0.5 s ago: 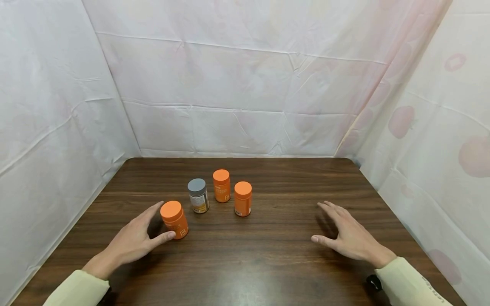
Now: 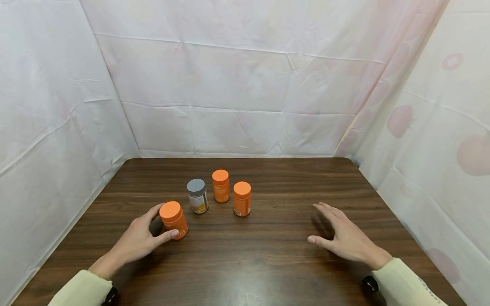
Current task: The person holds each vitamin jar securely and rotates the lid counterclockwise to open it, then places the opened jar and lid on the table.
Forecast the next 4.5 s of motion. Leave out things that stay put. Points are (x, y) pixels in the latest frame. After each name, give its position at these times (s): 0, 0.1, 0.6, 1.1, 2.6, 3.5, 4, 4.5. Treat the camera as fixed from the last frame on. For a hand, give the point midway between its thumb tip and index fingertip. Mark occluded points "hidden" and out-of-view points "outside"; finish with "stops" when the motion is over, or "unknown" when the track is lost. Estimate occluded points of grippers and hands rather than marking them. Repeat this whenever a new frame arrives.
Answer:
orange vitamin jar: (175, 224) (175, 224) (175, 224) (176, 224) (182, 225) (191, 230) (196, 232) (200, 233)
orange jar lid: (171, 211) (171, 211) (171, 211) (170, 211) (178, 211) (191, 215) (197, 218) (202, 220)
left hand: (169, 219) (170, 218) (174, 220) (176, 221) (182, 225) (193, 230) (198, 233) (203, 234)

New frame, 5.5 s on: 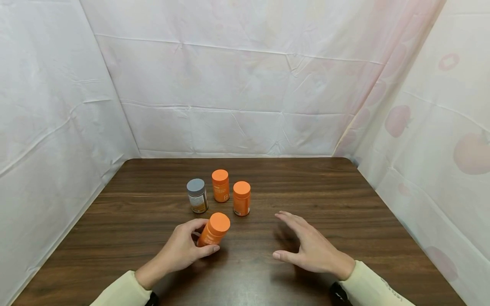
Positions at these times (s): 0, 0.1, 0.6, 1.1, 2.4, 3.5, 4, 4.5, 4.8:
orange vitamin jar: (211, 235) (213, 235) (222, 237) (227, 238) (236, 242) (240, 247) stops
orange jar lid: (219, 224) (222, 224) (231, 227) (237, 228) (249, 234) (255, 239) stops
left hand: (214, 238) (216, 239) (224, 241) (229, 242) (239, 249) (243, 255) (244, 257) stops
right hand: (274, 235) (273, 236) (270, 236) (269, 236) (256, 237) (250, 240) stops

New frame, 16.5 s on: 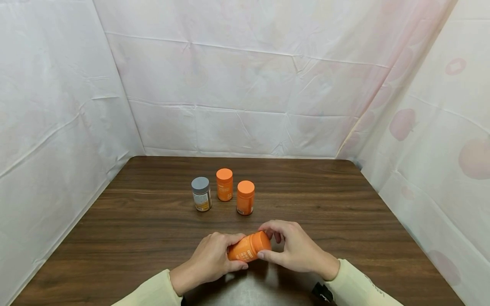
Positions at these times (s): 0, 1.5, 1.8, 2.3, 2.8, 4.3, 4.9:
orange jar lid: (262, 241) (262, 240) (262, 240) (265, 241) (266, 239) (271, 235) (271, 234)
right hand: (256, 246) (258, 243) (257, 245) (259, 246) (261, 245) (268, 241) (270, 239)

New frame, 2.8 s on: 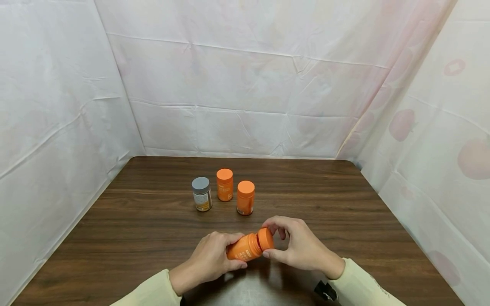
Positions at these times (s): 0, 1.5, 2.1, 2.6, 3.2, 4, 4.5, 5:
orange vitamin jar: (244, 247) (243, 245) (243, 245) (243, 245) (241, 243) (238, 240) (236, 239) (235, 237)
orange jar lid: (266, 239) (271, 235) (272, 233) (273, 231) (275, 227) (280, 213) (284, 205) (287, 200)
left hand: (247, 257) (245, 254) (245, 253) (244, 253) (242, 251) (240, 248) (238, 246) (236, 245)
right hand: (261, 245) (268, 240) (270, 239) (271, 236) (274, 232) (281, 218) (285, 209) (288, 204)

